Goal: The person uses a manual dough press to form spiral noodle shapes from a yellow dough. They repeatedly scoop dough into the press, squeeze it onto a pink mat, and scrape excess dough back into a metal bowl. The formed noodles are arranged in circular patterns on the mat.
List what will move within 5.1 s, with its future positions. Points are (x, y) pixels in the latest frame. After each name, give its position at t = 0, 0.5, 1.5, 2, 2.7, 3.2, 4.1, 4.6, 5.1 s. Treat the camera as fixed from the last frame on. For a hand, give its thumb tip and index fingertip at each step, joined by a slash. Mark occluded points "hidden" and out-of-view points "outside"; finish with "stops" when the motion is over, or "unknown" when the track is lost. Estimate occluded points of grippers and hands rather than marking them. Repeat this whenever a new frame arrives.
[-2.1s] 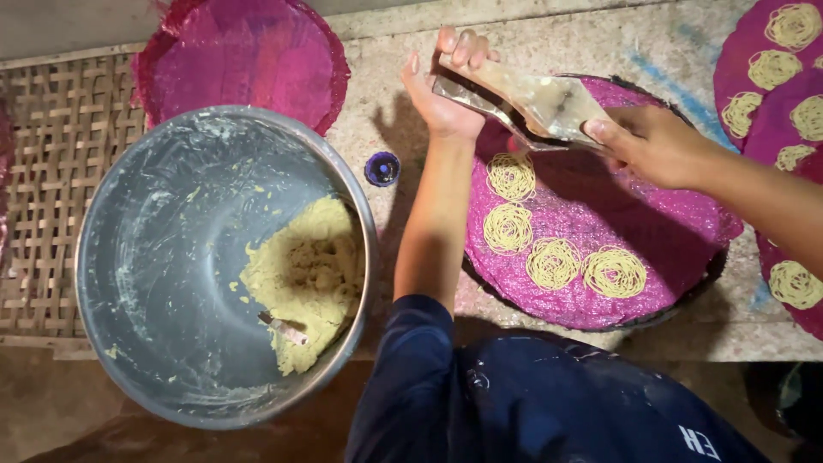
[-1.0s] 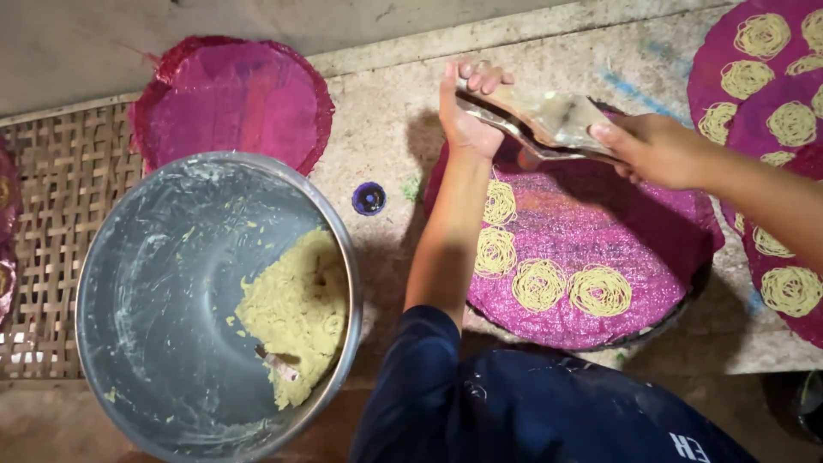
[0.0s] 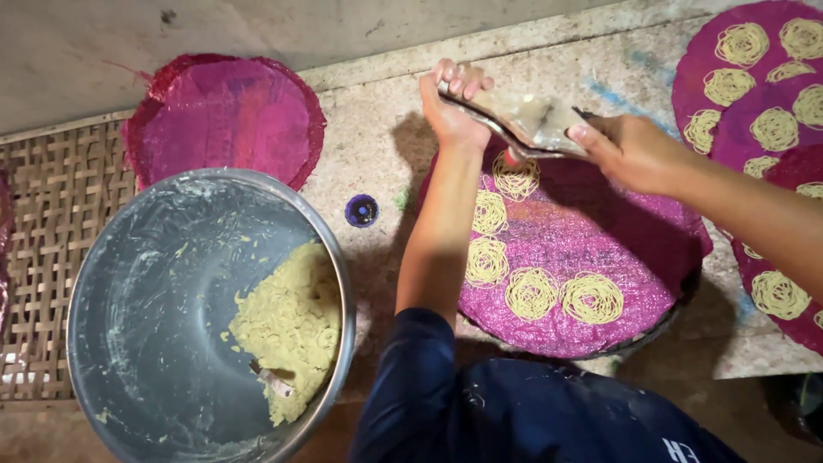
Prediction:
wooden dough press: (530, 125) (539, 103) (728, 162) (774, 295) outside outside (33, 404) (37, 394) (85, 400)
flat wooden dough spatula: (273, 381) (273, 381) (273, 381) (273, 381) (273, 381) hidden hidden (324, 380) (278, 336)
left hand: (435, 71)/(446, 84) (443, 67)/(481, 57) (455, 197)/(463, 162) (436, 425)/(442, 395) outside outside/(104, 456) (69, 410)/(18, 383) (68, 394)/(24, 370) (104, 415)/(63, 367)
right hand: (574, 128)/(585, 148) (589, 115)/(605, 107) (745, 221)/(708, 227) (707, 359)/(668, 331) outside (129, 388)/(121, 386) (252, 382)/(244, 357) (276, 439)/(265, 423) (223, 396)/(226, 371)

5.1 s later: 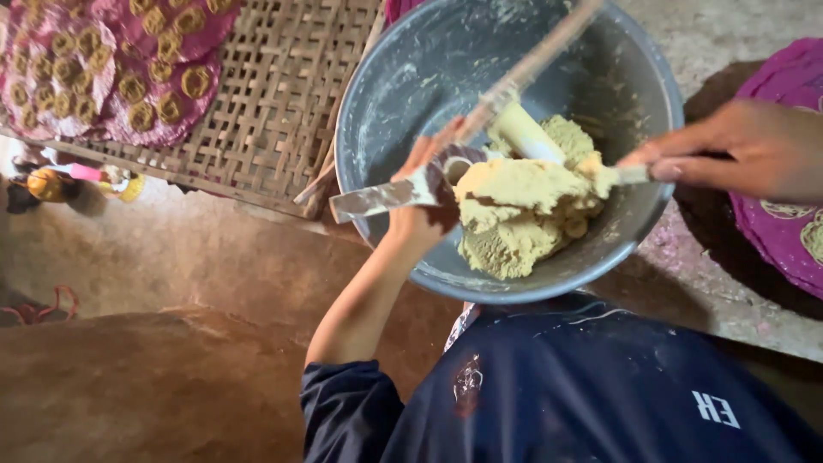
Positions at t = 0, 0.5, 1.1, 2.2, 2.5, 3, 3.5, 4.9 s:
wooden dough press: (460, 161) (456, 153) (462, 157) (442, 107) (475, 138) (464, 144) (454, 134) outside
flat wooden dough spatula: (604, 176) (530, 165) (518, 160) (506, 165) (560, 162) (538, 161) (523, 157) (464, 174)
left hand: (472, 181)/(456, 122) (481, 190)/(468, 162) (479, 180)/(464, 134) (457, 130)/(403, 67) (497, 159)/(450, 85) (491, 188)/(467, 135) (477, 177)/(450, 125) outside
right hand: (649, 178)/(618, 169) (621, 166)/(598, 148) (619, 157)/(616, 145) (524, 196)/(519, 164) (589, 173)/(581, 170) (637, 168)/(615, 136) (579, 180)/(574, 161) outside

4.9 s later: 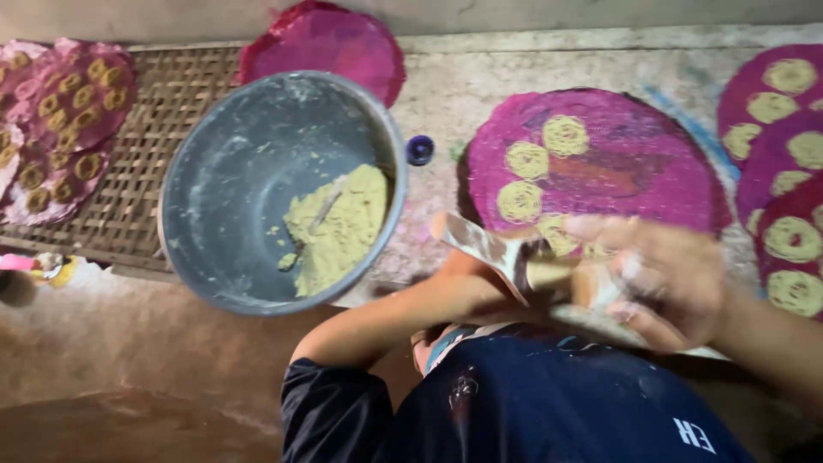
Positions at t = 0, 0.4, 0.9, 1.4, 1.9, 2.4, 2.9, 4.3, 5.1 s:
wooden dough press: (553, 273) (607, 246) (715, 189) (649, 166) (616, 147) (604, 138) (607, 127) (664, 123) (603, 168)
round pink mesh mat: (592, 174) (592, 174) (572, 197) (573, 197) (568, 190) stops
left hand: (537, 309)/(551, 275) (597, 284)/(607, 242) (492, 236)/(460, 208) (490, 137)/(482, 109) (546, 84)/(564, 68) (526, 77)/(540, 72) (529, 67)/(543, 66) (563, 201)/(561, 157) (529, 193)/(524, 131)
right hand: (621, 297)/(616, 255) (676, 290)/(678, 181) (704, 273)/(669, 211) (703, 209)/(647, 200) (680, 181)/(649, 228) (641, 163)/(644, 215) (643, 150)/(654, 199) (709, 154)/(653, 161) (630, 230)/(579, 221)

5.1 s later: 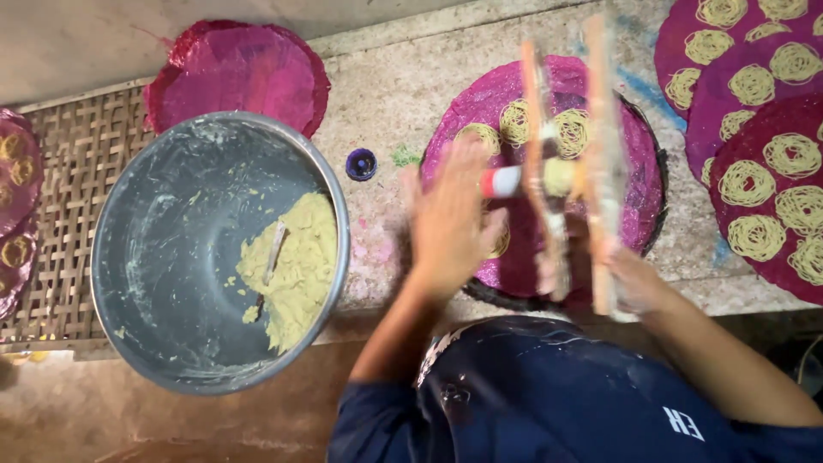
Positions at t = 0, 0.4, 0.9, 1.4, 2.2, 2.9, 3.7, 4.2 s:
wooden dough press: (566, 176) (556, 177) (561, 162) (530, 142) (525, 118) (554, 120) (577, 107) (539, 168)
left hand: (493, 219)/(471, 158) (555, 205)/(560, 185) (420, 96)/(479, 67) (440, 97)/(453, 98) (432, 70)/(448, 72) (460, 72)/(472, 71) (491, 132)/(488, 115) (446, 118)/(469, 132)
right hand: (608, 248)/(552, 233) (625, 226)/(607, 193) (614, 187)/(600, 229) (574, 155)/(598, 198) (567, 131)/(597, 175) (596, 131)/(625, 168) (620, 129)/(625, 171) (591, 181)/(616, 220)

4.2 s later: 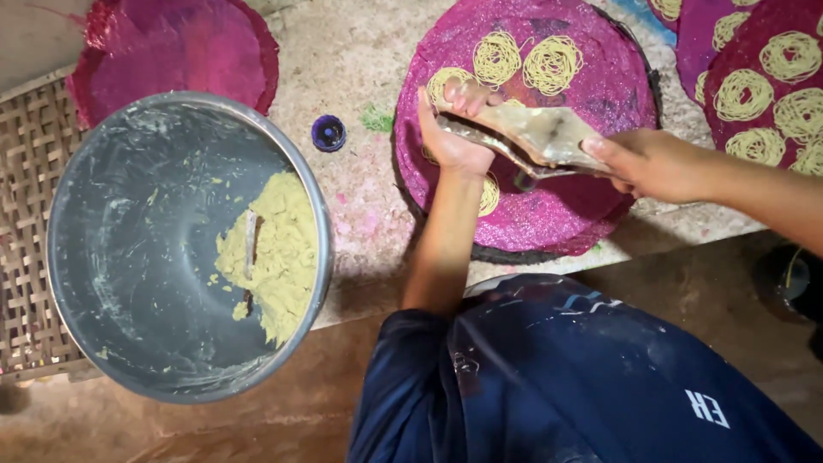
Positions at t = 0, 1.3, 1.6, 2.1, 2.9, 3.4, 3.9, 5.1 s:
wooden dough press: (534, 138) (534, 136) (564, 119) (569, 108) (578, 369) (514, 353) (317, 261) (108, 359)
left hand: (420, 92)/(449, 106) (424, 91)/(446, 102) (451, 70)/(472, 82) (493, 119)/(522, 132) (577, 380)/(597, 322) (449, 358)/(441, 317) (340, 317)/(350, 296) (153, 388)/(161, 373)
right hand: (594, 146)/(624, 184) (585, 140)/(600, 169) (618, 125)/(635, 133) (620, 127)/(633, 149) (689, 385)/(645, 296) (708, 358)/(695, 315) (528, 166)/(527, 152) (499, 78)/(498, 73)

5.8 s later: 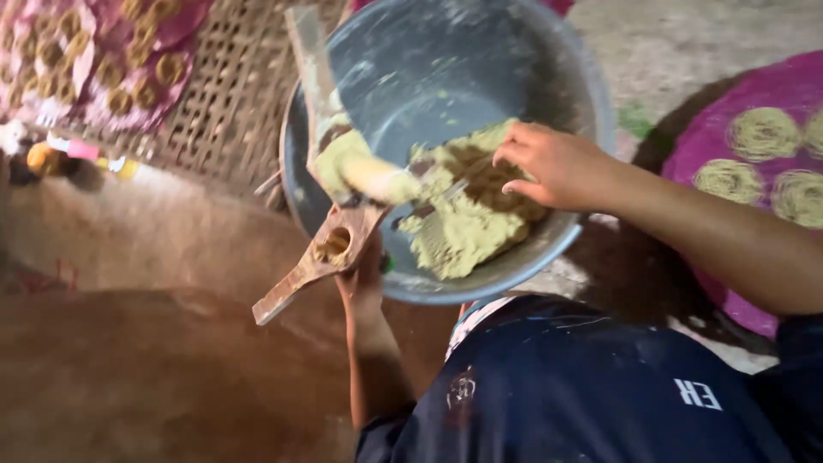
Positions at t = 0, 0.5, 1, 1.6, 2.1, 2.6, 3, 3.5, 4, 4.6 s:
wooden dough press: (345, 199) (381, 204) (382, 204) (395, 191) (445, 199) (452, 191) (457, 183) (455, 173) (415, 143) (372, 87)
flat wooden dough spatula: (444, 195) (477, 209) (514, 223) (555, 197) (498, 198) (502, 193) (483, 184) (492, 181) (449, 155) (470, 172)
left hand: (375, 235)/(356, 214) (404, 216)/(373, 188) (410, 214)/(376, 182) (414, 210)/(379, 166) (471, 219)/(457, 185) (468, 210)/(457, 166) (467, 206)/(463, 148) (473, 207)/(476, 150) (430, 152)/(408, 118) (388, 126)/(321, 76)
right hand: (506, 188)/(500, 156) (513, 194)/(509, 188) (547, 241)/(507, 230) (590, 220)/(550, 201) (538, 211)/(505, 195) (568, 220)/(540, 200) (524, 216)/(505, 189) (542, 198)/(523, 179) (502, 215)/(478, 175) (512, 213)/(495, 178)

